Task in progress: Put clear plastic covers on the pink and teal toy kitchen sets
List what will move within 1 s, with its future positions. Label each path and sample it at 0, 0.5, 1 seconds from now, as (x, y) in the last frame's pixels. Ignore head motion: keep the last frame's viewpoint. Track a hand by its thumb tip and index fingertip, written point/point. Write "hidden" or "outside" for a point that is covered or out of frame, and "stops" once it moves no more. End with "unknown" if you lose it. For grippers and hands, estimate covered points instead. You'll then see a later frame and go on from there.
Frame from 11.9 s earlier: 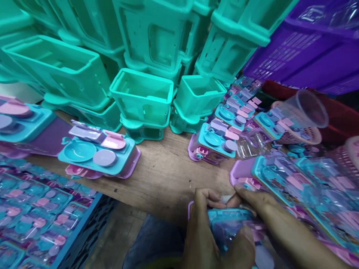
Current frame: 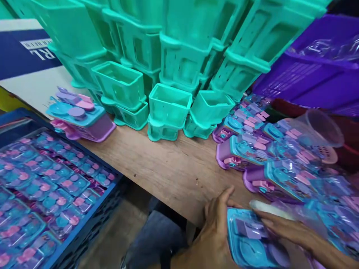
left hand: outside/(228, 190) (271, 265)/(236, 197) (276, 255)/(239, 210)

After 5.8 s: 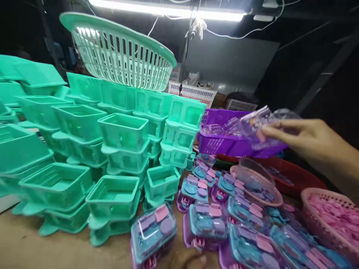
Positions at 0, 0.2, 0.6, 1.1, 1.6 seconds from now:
clear plastic cover: (255, 129) (245, 156) (213, 246) (199, 186) hidden
clear plastic cover: (275, 127) (275, 150) (276, 231) outside outside

